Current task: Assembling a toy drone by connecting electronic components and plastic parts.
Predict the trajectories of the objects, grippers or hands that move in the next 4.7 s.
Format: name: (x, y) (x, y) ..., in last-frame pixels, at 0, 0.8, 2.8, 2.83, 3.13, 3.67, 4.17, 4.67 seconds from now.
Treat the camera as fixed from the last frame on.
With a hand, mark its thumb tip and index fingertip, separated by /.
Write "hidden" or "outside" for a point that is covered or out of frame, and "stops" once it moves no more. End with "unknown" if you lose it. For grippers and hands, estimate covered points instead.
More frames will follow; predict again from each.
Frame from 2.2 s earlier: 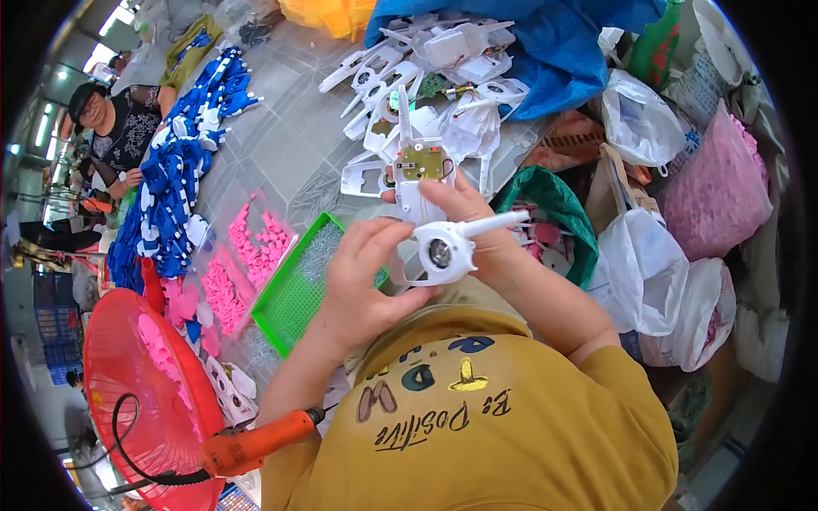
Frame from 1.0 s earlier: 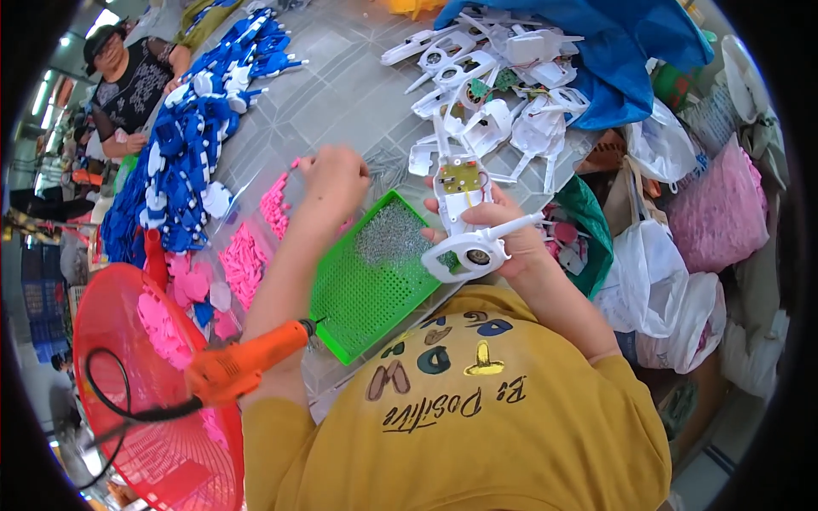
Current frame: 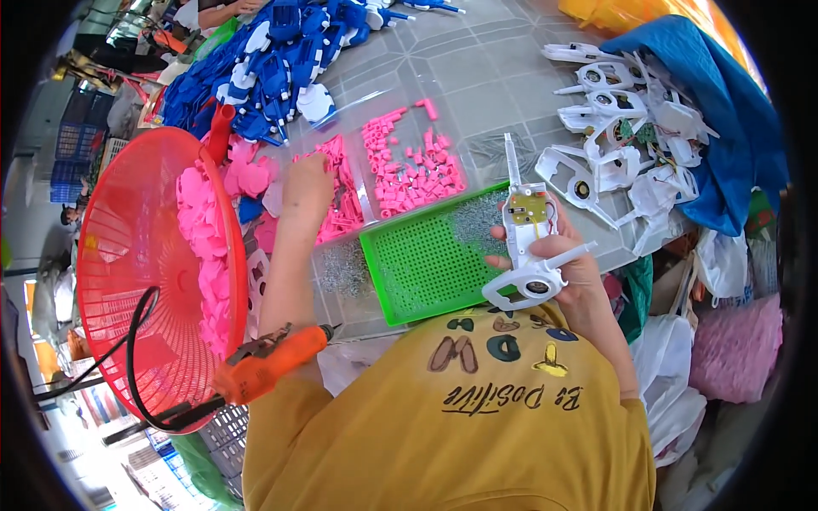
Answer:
white toy body with circuit board: (529, 220) (545, 217) (541, 232) (542, 232) (540, 233) (561, 234) (526, 237) (518, 240)
white toy cover with speaker: (525, 285) (536, 274) (523, 293) (523, 292) (523, 292) (551, 297) (520, 298) (511, 301)
pink oblong side button: hidden (480, 198) (520, 204) (521, 204) (514, 212) (538, 218) (501, 226) (493, 232)
left hand: (326, 172)/(327, 164) (465, 205)/(482, 183) (514, 208)/(518, 193) (515, 209)/(518, 193) (513, 213)/(513, 194) (391, 129)/(393, 119) (398, 158)/(398, 153) (518, 200)/(523, 193)
right hand: (537, 251)/(524, 189) (547, 241)/(539, 180) (531, 254)/(540, 189) (532, 256)/(541, 190) (532, 258)/(536, 192) (566, 265)/(533, 216) (530, 269)/(506, 220) (515, 269)/(504, 203)

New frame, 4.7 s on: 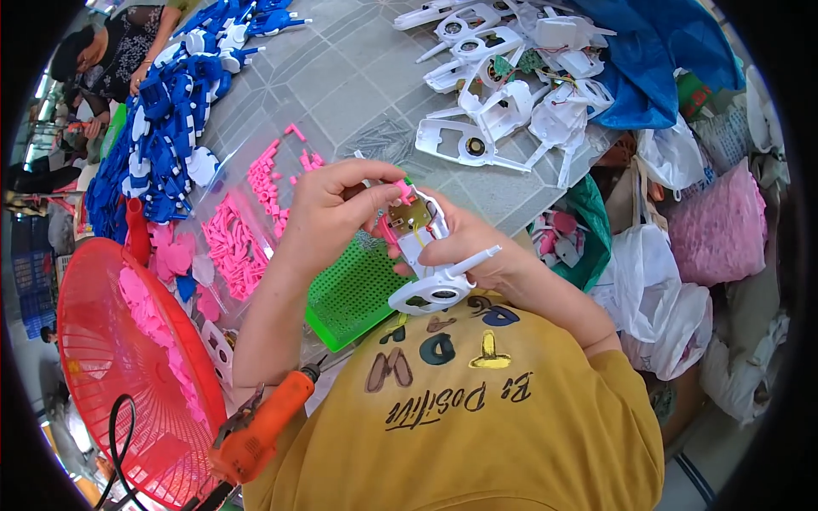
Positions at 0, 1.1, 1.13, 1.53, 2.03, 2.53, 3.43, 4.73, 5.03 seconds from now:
white toy body with circuit board: (415, 227) (420, 230) (419, 230) (425, 230) (469, 152) (470, 144) (449, 164) (438, 197) (431, 196)
white toy cover with speaker: (432, 291) (435, 292) (434, 292) (438, 292) (456, 225) (433, 201) (443, 225) (426, 257) (425, 266)
pink oblong side button: (386, 230) (388, 233) (388, 233) (393, 233) (437, 136) (438, 131) (418, 161) hidden hidden
pink cylindrical knob: (404, 192) (412, 192) (411, 193) (418, 194) (484, 107) (481, 106) (455, 126) (435, 147) (425, 151)
left hand: (393, 191)/(399, 180) (399, 186)/(404, 178) (398, 186)/(403, 177) (407, 185)/(407, 170) (433, 244)/(447, 193) (433, 239)/(407, 162) (415, 206)/(412, 167) (400, 174)/(398, 168) (401, 176)/(397, 170)
right hand: (419, 259)/(391, 195) (428, 264)/(394, 195) (427, 265)/(394, 196) (432, 262)/(399, 198) (468, 178)/(440, 124) (456, 171)/(451, 118) (440, 177)/(423, 149) (427, 210)/(411, 166) (417, 210)/(415, 159)

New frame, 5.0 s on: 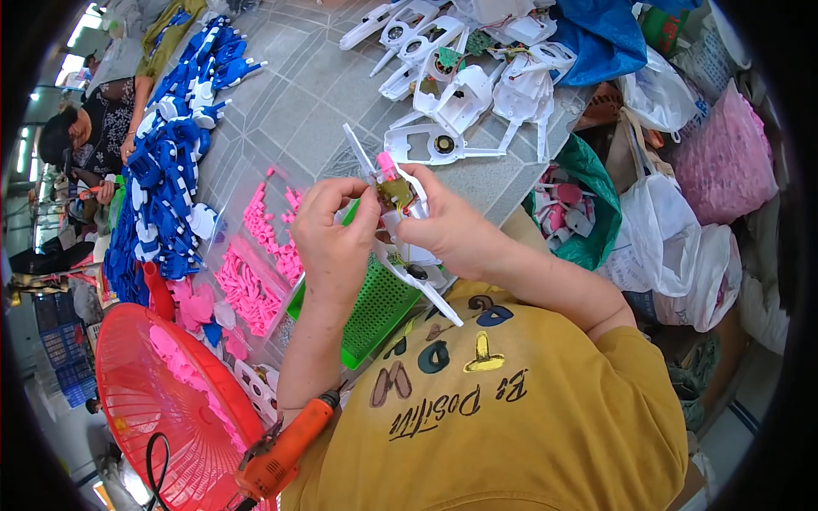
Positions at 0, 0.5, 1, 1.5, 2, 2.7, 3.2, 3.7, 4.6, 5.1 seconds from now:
white toy body with circuit board: (403, 206) (409, 209) (409, 208) (412, 203) (426, 169) (409, 175) (399, 178) (400, 182) (407, 189) (417, 189)
white toy cover with speaker: (412, 275) (412, 272) (412, 274) (413, 270) (412, 240) (380, 208) (381, 208) (384, 209) (402, 202) (429, 197)
pink oblong side button: hidden (381, 215) (384, 210) (382, 204) (396, 158) (389, 178) hidden hidden (372, 173) (403, 182)
pink cylindrical knob: (386, 165) (392, 160) (393, 162) (400, 154) (429, 119) (389, 143) (381, 148) (380, 150) (425, 157) (461, 144)
left hand: (370, 194)/(364, 189) (370, 196)/(365, 187) (369, 196)/(366, 187) (366, 196)/(361, 183) (408, 244)/(400, 194) (371, 207)/(367, 177) (370, 210)/(371, 185) (376, 214)/(376, 184) (411, 226)/(378, 175) (405, 235)/(382, 206)
right hand: (390, 224)/(382, 174) (399, 221)/(385, 176) (401, 222)/(388, 178) (403, 215)/(393, 170) (417, 179)/(407, 137) (392, 197)/(392, 156) (388, 198)/(392, 161) (386, 198)/(393, 157) (400, 180)/(391, 159) (454, 164)/(417, 138)

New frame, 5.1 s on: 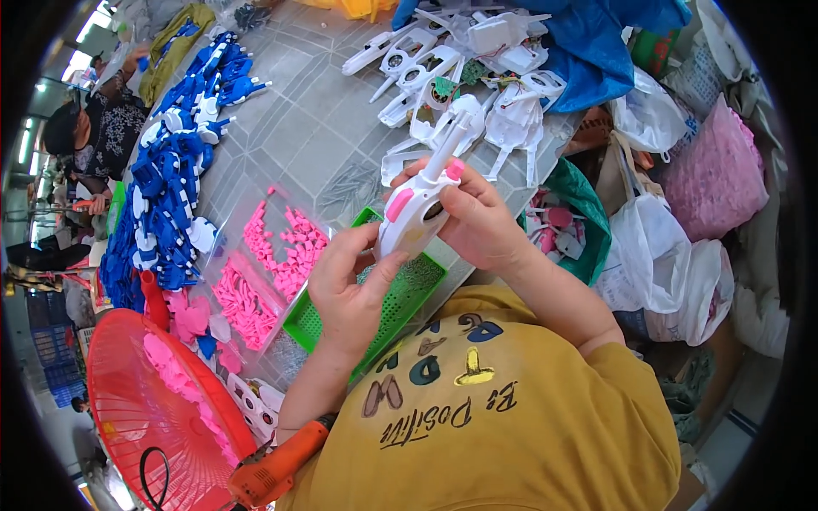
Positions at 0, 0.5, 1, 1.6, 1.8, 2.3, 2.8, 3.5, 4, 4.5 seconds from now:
white toy body with circuit board: (412, 212) (425, 212) (424, 201) (438, 248) (426, 268) (433, 306) (436, 313) (450, 273) (454, 279) (413, 249)
white toy cover with speaker: (423, 220) (436, 220) (435, 204) (441, 259) (429, 279) (436, 312) (440, 319) (455, 274) (459, 281) (415, 253)
pink oblong side button: (399, 204) (419, 201) (425, 163) (409, 248) (396, 275) (409, 308) (412, 317) (428, 256) (431, 266) (383, 237)
pink cylindrical knob: (454, 170) (464, 167) (458, 182) (451, 200) (430, 236) (431, 260) hidden hidden hidden hidden
left hand: (400, 255)/(379, 227) (420, 262)/(394, 235) (421, 256)/(405, 238) (389, 250)/(364, 207) (387, 234)/(390, 205) (395, 249)/(401, 242) (374, 254)/(373, 237) (204, 315)/(192, 306) (187, 289)/(187, 286) (193, 255)/(184, 252)
right hand: (446, 189)/(413, 164) (446, 184)/(423, 169) (455, 148)/(417, 153) (423, 242)/(406, 211) (407, 277)/(394, 250) (409, 272)/(403, 278) (406, 279)/(396, 279) (432, 210)/(422, 210) (435, 221)/(425, 220) (393, 188)/(384, 192)

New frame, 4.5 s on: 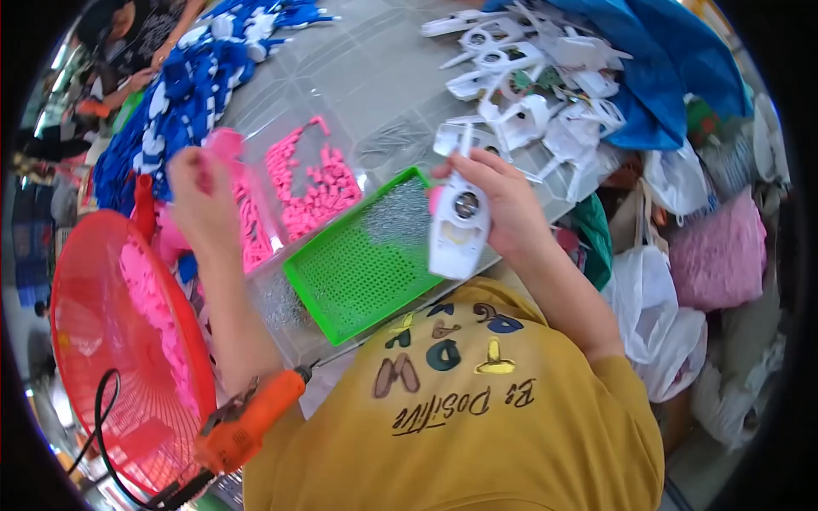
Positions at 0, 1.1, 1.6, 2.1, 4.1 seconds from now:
white toy body with circuit board: (460, 222) (440, 186) (455, 186) (475, 171) (436, 231)
white toy cover with speaker: (461, 226) (437, 192) (443, 188) (464, 173) hidden
pink oblong side button: (435, 201) hidden hidden hidden (397, 219)
pink cylindrical knob: hidden hidden (485, 138) (500, 123) hidden
pink toy faceplate: (224, 148) (437, 187) (437, 179) (457, 168) (451, 218)
left hand: (218, 158)/(207, 153) (447, 223)/(436, 166) (428, 230)/(427, 144) (457, 226)/(460, 154) (385, 184)/(391, 168)
right hand: (463, 156)/(448, 158) (455, 131)/(444, 125) (487, 174)/(450, 105) (512, 159)/(468, 124) (430, 255)/(432, 207)

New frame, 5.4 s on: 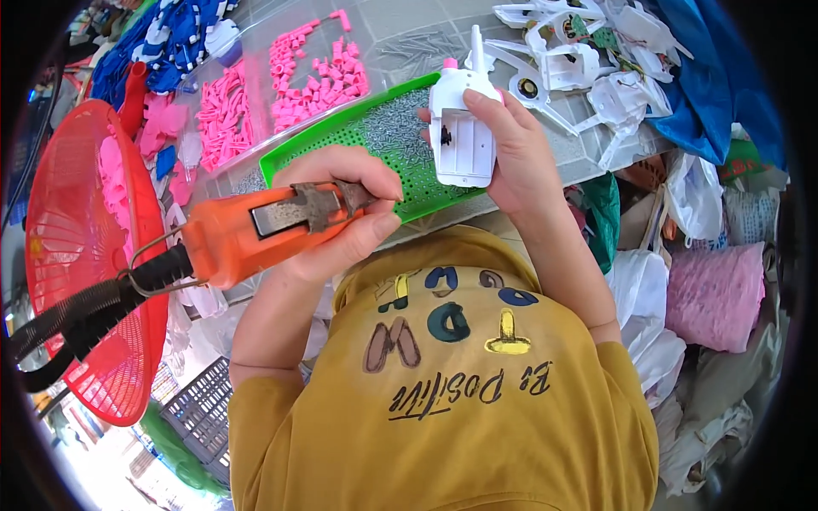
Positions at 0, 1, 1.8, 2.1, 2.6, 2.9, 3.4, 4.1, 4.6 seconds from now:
white toy body with circuit board: (463, 128) (453, 129) (450, 140) (448, 142) (476, 122) (485, 120) (483, 124) (476, 121) (468, 122)
pink oblong side button: hidden (488, 101) (479, 111) (477, 111) (505, 108) (523, 107) (520, 111) (514, 108) (507, 107)
pink cylindrical knob: (450, 64) (438, 68) (457, 61) (463, 59) (476, 55) (480, 53) (478, 62) (475, 63) (469, 63)
orange electric screwdriver: (275, 227) (283, 176) outside outside (245, 134) (295, 180) (310, 194) (289, 224) (368, 176)
left hand: (385, 220)/(380, 187) (381, 225)/(321, 133) (433, 71)/(423, 34) (447, 66)/(441, 30) (345, 167)/(335, 101) (394, 187)/(393, 151) (395, 189)/(391, 159) (389, 210)/(369, 181) (430, 193)/(426, 125)
right hand: (473, 91)/(451, 79) (454, 98)/(444, 81) (442, 111)/(432, 89) (441, 111)/(433, 90) (461, 135)/(476, 71) (471, 128)/(480, 72) (467, 120)/(479, 83) (464, 114)/(477, 80) (454, 118)/(472, 80)

